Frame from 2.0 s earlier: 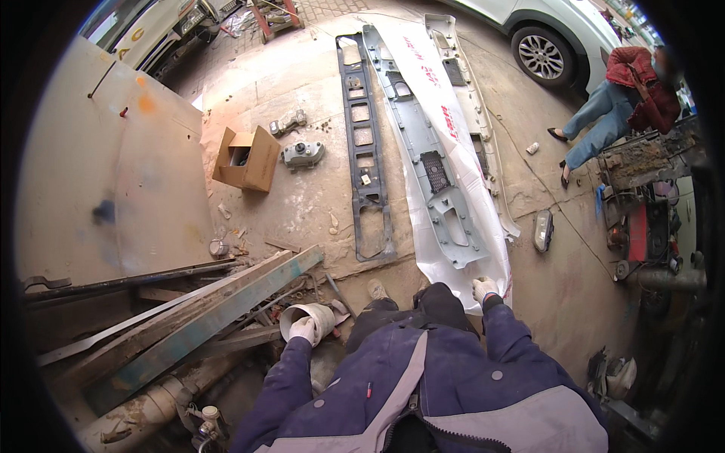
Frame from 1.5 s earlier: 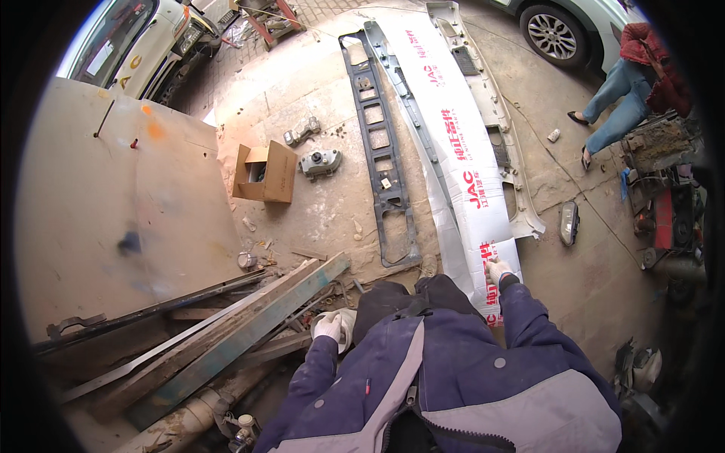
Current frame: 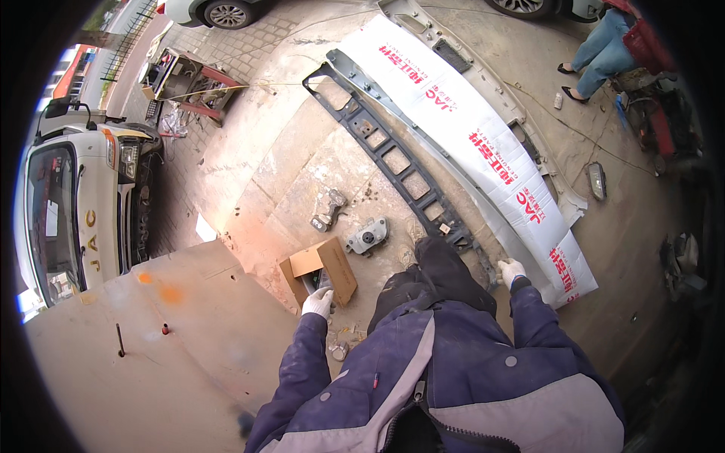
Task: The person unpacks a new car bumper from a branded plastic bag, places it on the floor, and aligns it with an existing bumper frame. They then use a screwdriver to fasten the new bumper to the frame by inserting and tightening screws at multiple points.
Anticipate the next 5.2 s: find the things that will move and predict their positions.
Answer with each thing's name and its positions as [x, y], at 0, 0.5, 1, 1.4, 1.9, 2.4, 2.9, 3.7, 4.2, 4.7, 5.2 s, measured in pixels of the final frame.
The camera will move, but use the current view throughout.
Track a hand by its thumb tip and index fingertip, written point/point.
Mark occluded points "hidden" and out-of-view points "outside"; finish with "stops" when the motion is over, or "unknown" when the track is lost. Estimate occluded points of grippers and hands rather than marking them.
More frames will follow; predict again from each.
left hand: [329, 290]/[329, 287] [299, 227]/[300, 225] [279, 182]/[282, 184] [247, 105]/[250, 108] [277, 97]/[280, 101] [263, 109]/[265, 114] [263, 138]/[266, 143] [270, 104]/[272, 109] [278, 98]/[278, 104] [282, 91]/[280, 93] [321, 70]/[319, 71]
right hand: [498, 262]/[497, 261] [482, 217]/[481, 218] [467, 222]/[466, 223] [408, 179]/[406, 182] [428, 77]/[435, 80] unknown

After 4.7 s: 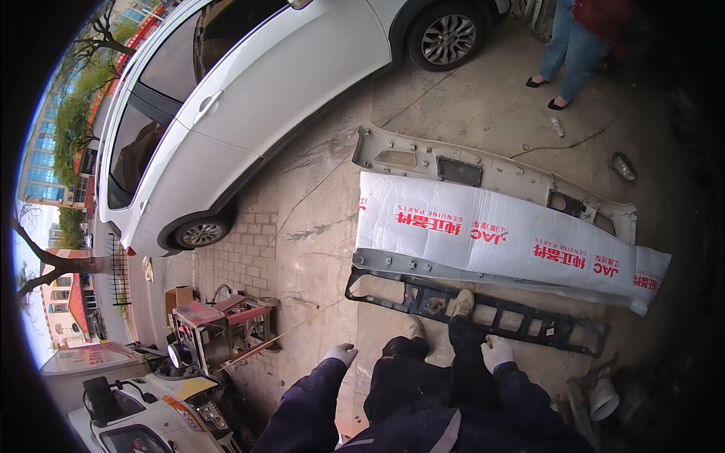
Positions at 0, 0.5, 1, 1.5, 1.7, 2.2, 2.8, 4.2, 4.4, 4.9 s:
grey plastic car bumper: [481, 279] [481, 279] [484, 283] [498, 314] [492, 311] [496, 319] [509, 321] [546, 300] [574, 307] [576, 311]
white plastic bag with red JAC lettering: [504, 236] [504, 236] [504, 236] [504, 236] [504, 236] [530, 245] [518, 242] [596, 268] [596, 268] [589, 259]
left hand: [356, 351]/[351, 347] [356, 278]/[353, 278] [359, 277]/[354, 278] [369, 333]/[360, 327] [381, 341]/[371, 334] [346, 222]/[340, 227] [345, 177]/[343, 172] [431, 360]/[414, 345] [454, 356]/[432, 352] [457, 379]/[444, 355]
right hand: [484, 344]/[487, 338] [469, 361]/[479, 348] [468, 355]/[477, 345] [490, 317]/[476, 312] [469, 309]/[460, 303] [460, 327]/[457, 315] [468, 343]/[465, 329] [511, 323]/[497, 314] [533, 322]/[522, 312] [505, 305]/[505, 306]

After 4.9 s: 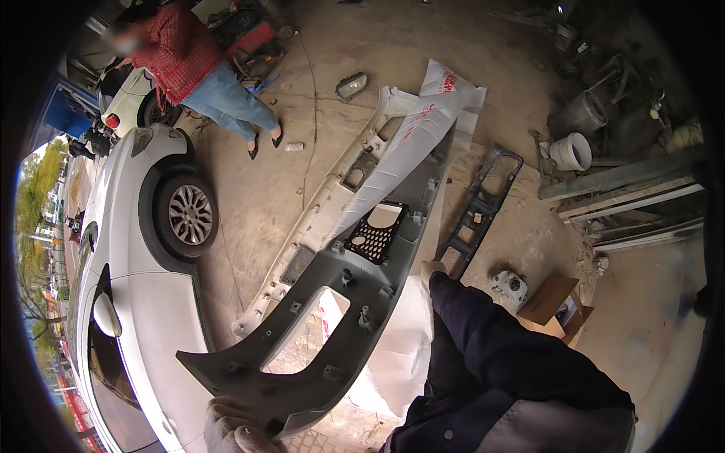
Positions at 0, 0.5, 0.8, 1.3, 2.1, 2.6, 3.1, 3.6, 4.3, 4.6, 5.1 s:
grey plastic car bumper: [399, 213] [394, 196] [396, 199] [436, 271] [457, 309] [367, 231] [381, 225] [398, 208] stops
white plastic bag with red JAC lettering: [399, 164] [386, 163] [360, 212] stops
left hand: [262, 425]/[263, 417] [248, 428]/[268, 433] [251, 428]/[266, 428] outside outside outside/[216, 421] [274, 398]/[270, 389] [318, 390]/[318, 386] [373, 443]/[372, 437] [367, 443]/[364, 438] [373, 429]/[371, 425]
right hand: [423, 267]/[426, 265] [437, 221]/[417, 229] [423, 230]/[418, 229] [435, 330]/[435, 329] [453, 353]/[455, 349] [412, 272]/[412, 270] [389, 297]/[387, 295] [434, 293]/[435, 299] [474, 328]/[471, 328] [483, 326]/[479, 335] [473, 292]/[474, 299]

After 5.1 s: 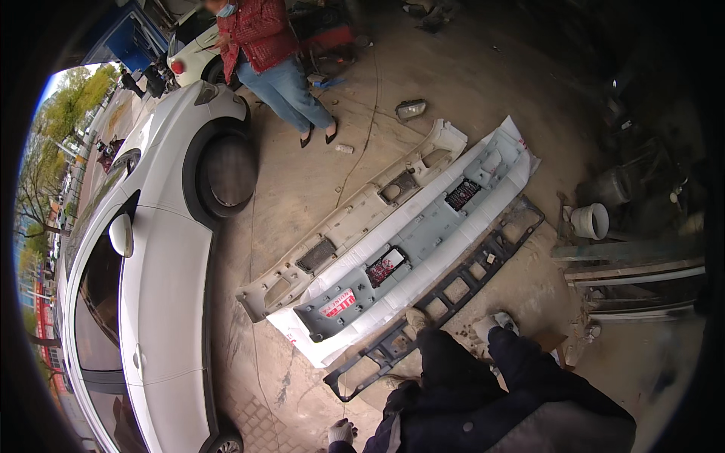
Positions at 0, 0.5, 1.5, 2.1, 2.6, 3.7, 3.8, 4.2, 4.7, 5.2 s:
left hand: [348, 422]/[346, 417] [338, 387]/[337, 382] [422, 306]/[418, 301] [468, 268]/[466, 269] [550, 158]/[543, 159] [538, 126]/[536, 130] [539, 116]/[536, 120] [530, 74]/[526, 76] [534, 62]/[533, 65] [514, 33]/[514, 35]
right hand: [473, 321]/[471, 327] [511, 361]/[510, 368] [535, 378]/[533, 379] [558, 356]/[553, 359] [609, 275]/[606, 275] [605, 182]/[604, 184] [606, 174]/[605, 177] [598, 126]/[595, 127] [593, 92]/[592, 94] [576, 74]/[575, 76]

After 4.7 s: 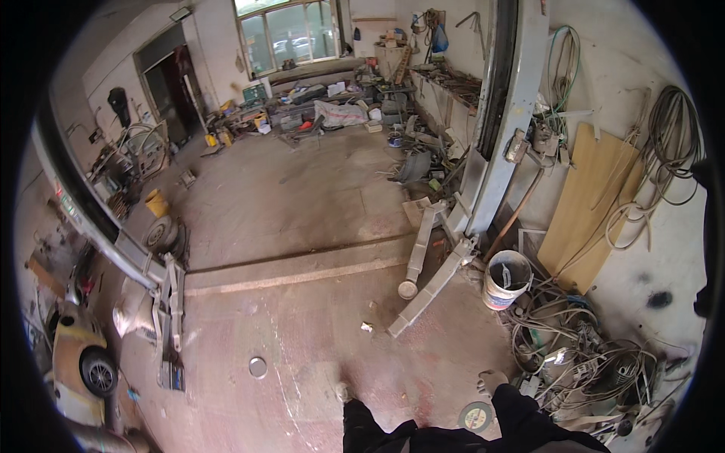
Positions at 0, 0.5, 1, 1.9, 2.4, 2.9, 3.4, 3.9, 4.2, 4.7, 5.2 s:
screwdriver with green handle: hidden hidden hidden hidden hidden hidden hidden hidden [427, 153] [366, 218] [294, 273]
left hand: outside [252, 360]/[256, 363] [288, 280]/[290, 284] [322, 192]/[322, 196] [338, 186]/[336, 190] [431, 112]/[433, 112] [493, 108]/[497, 105] [455, 122]/[458, 126] [422, 155]/[427, 158] [357, 205]/[355, 214] [371, 283]/[370, 290]
right hand: [480, 377]/[478, 377] [422, 357]/[422, 361] [404, 269]/[403, 274] [403, 238]/[401, 244] [408, 233]/[407, 238] [423, 245]/[422, 248] [337, 207]/[335, 208] [341, 203]/[339, 205] [349, 228]/[349, 233] [354, 195]/[354, 215] [298, 270]/[298, 271]

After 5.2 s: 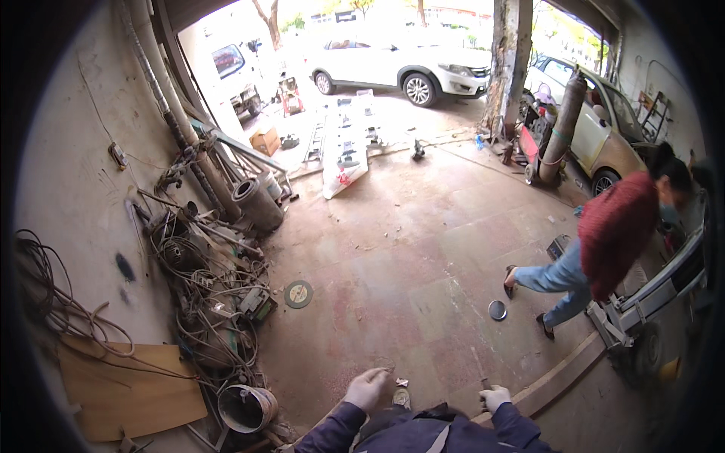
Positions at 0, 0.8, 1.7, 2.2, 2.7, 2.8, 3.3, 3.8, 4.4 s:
screwdriver with green handle: [485, 387] [472, 266] [417, 207] [389, 174] [368, 160] [359, 157] [342, 148] [330, 132] [312, 133]
left hand: [383, 374]/[386, 372] [336, 296]/[339, 301] [295, 224]/[296, 230] [290, 204]/[290, 212] [278, 187]/[278, 194] [269, 181]/[270, 187] [267, 158]/[268, 162] [257, 151]/[258, 154] [264, 128]/[264, 131]
right hand: [481, 392]/[482, 393] [475, 273]/[477, 280] [417, 210]/[419, 214] [387, 173]/[389, 177] [367, 160]/[367, 164] [357, 157]/[358, 161] [340, 149]/[340, 151] [328, 131]/[329, 135] [312, 132]/[310, 134]

